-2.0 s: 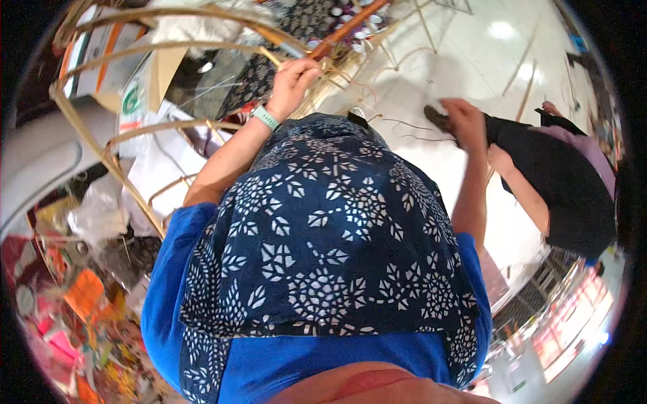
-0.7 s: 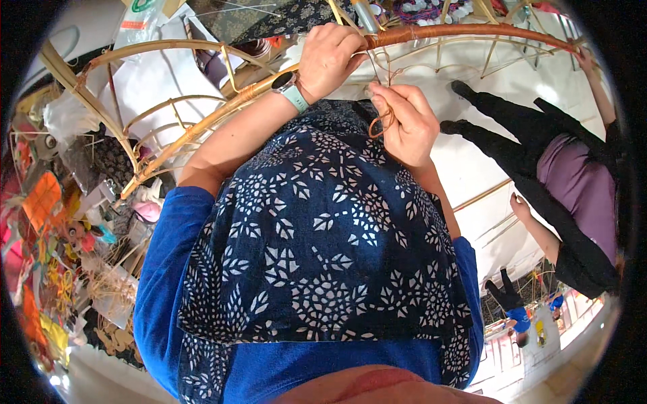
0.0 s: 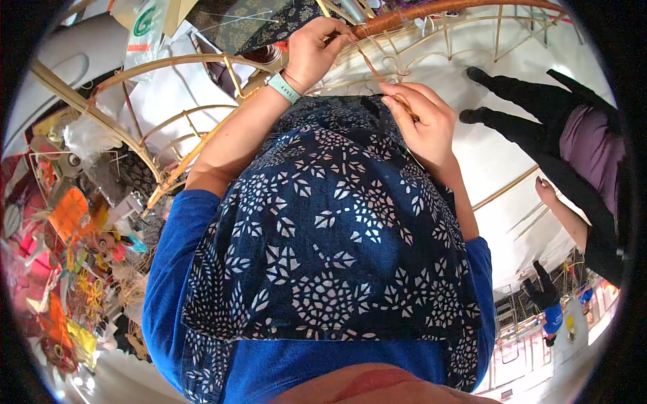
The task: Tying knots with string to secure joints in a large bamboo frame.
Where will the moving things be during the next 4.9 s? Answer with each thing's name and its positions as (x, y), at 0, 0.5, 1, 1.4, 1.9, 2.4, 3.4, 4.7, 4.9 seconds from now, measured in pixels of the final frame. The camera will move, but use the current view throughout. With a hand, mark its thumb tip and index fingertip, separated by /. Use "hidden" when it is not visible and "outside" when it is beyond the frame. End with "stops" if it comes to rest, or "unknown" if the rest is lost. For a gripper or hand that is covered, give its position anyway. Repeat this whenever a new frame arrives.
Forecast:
ball of brown string: (404, 105) (371, 88) hidden hidden hidden hidden (389, 10) (313, 29) (315, 29)
left hand: (349, 40)/(348, 35) (353, 41)/(351, 36) (348, 33)/(345, 28) (348, 28)/(345, 23) (340, 22)/(338, 19) (344, 24)/(340, 21) (355, 24)/(351, 28) (325, 50)/(320, 44) (329, 55)/(324, 49)
right hand: (387, 98)/(387, 87) (371, 48)/(364, 60) (353, 44)/(360, 50) (352, 40)/(361, 47) (352, 41)/(359, 46) (371, 52)/(371, 54) (387, 25)/(382, 1) (346, 33)/(334, 18) (356, 37)/(326, 19)

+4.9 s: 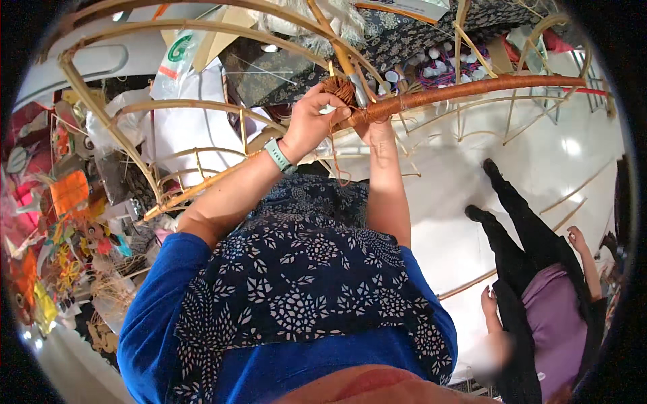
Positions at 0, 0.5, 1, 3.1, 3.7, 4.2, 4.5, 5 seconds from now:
ball of brown string: (340, 90) (331, 87) (334, 87) hidden hidden (356, 117) (355, 114) hidden
left hand: (348, 115)/(345, 110) (348, 121)/(343, 117) (347, 123)/(344, 117) (341, 90)/(338, 96) (341, 90)/(342, 94) (344, 91)/(346, 93) (346, 94)/(344, 94) (346, 88)/(342, 92)
right hand: (373, 103)/(352, 82) (353, 104)/(351, 86) (339, 104)/(336, 70) (387, 183)/(394, 168) (348, 106)/(349, 96) (355, 102)/(351, 95) (352, 99)/(347, 98) (386, 158)/(388, 162)

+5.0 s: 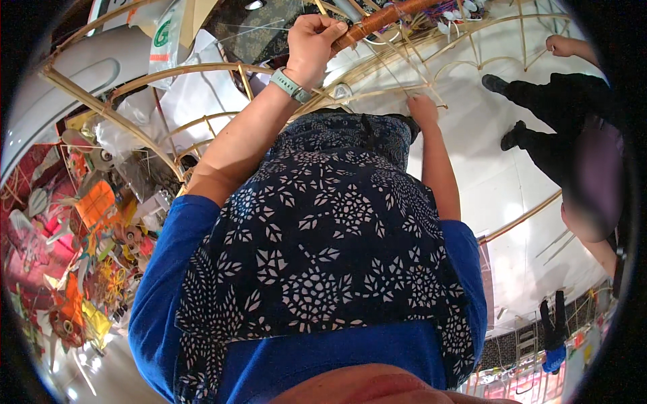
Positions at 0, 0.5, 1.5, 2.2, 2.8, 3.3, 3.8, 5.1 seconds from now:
ball of brown string: hidden hidden hidden hidden (469, 263) (519, 138) hidden hidden
left hand: (341, 23)/(339, 29) (351, 40)/(353, 28) (351, 47)/(343, 34) (361, 44)/(352, 37) (368, 49)/(358, 36) (396, 42)/(372, 30) (394, 38)/(386, 31) (393, 33)/(387, 34)
right hand: (408, 96)/(411, 101) (428, 123)/(427, 134) (390, 78)/(396, 88) (436, 159)/(436, 174) (474, 258)/(472, 264) (486, 16)/(502, 86) unknown

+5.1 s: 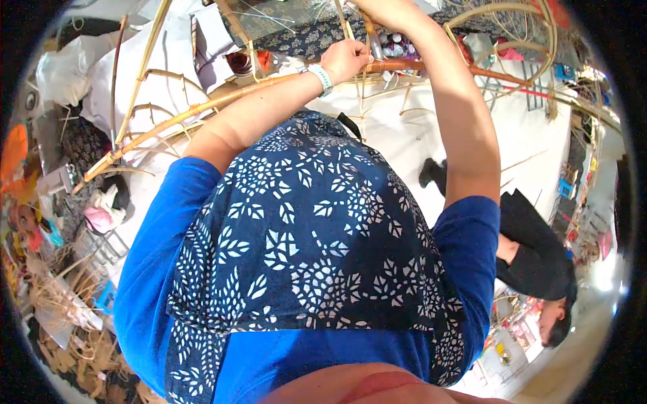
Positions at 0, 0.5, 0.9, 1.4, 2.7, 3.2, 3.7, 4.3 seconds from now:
ball of brown string: hidden (411, 19) (371, 32) (360, 39) (359, 33) (360, 32) (363, 32) hidden
right hand: outside (414, 17)/(416, 8) (370, 29)/(373, 22) (364, 31)/(362, 22) (357, 42)/(359, 34) (378, 42)/(366, 35) (358, 35)/(349, 33) (355, 42)/(348, 33)

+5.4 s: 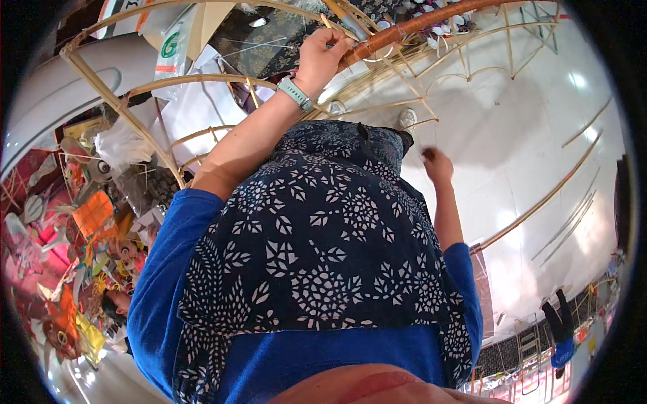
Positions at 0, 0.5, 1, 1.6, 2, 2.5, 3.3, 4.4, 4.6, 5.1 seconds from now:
ball of brown string: (430, 155) (405, 131) (392, 117) (372, 96) (355, 81) (357, 75) (384, 121) (363, 110) (360, 110) (361, 127)
left hand: (345, 37)/(341, 39) (349, 43)/(344, 43) (346, 43)/(339, 47) (349, 43)/(346, 44) (342, 42)/(338, 50) (344, 43)/(341, 51) (361, 66)/(353, 60) (356, 68)/(352, 56) (359, 66)/(358, 59) (351, 48)/(351, 51)
right hand: (426, 158)/(428, 151) (400, 135)/(404, 128) (432, 230)/(439, 228) (386, 111)/(390, 87) (356, 61)/(350, 52) (355, 57)/(348, 57) (376, 95)/(378, 112) (355, 77)/(364, 92) (354, 75)/(360, 90) (358, 96)/(365, 102)

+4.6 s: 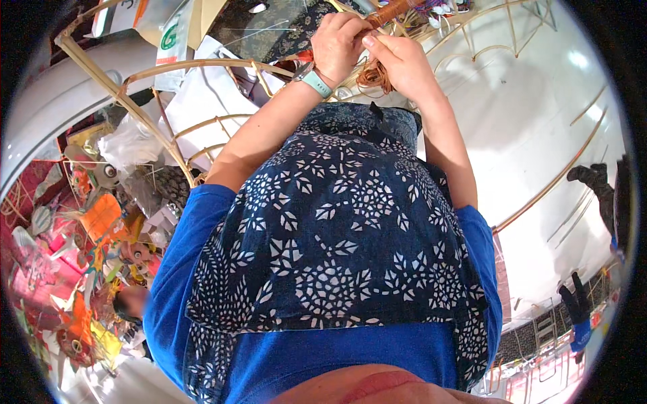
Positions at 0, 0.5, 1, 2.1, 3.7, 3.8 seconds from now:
ball of brown string: (375, 77) (377, 96) (475, 112) (345, 5) hidden hidden
left hand: (368, 36)/(367, 28) (359, 17)/(359, 20) (358, 23)/(360, 24) (362, 23)/(358, 21) (377, 34)/(374, 27) (378, 34)/(375, 22)
right hand: (366, 41)/(373, 57) (371, 63)/(378, 70) (484, 77)/(480, 61) (402, 14)/(388, 9) (379, 8)/outside (379, 8)/outside

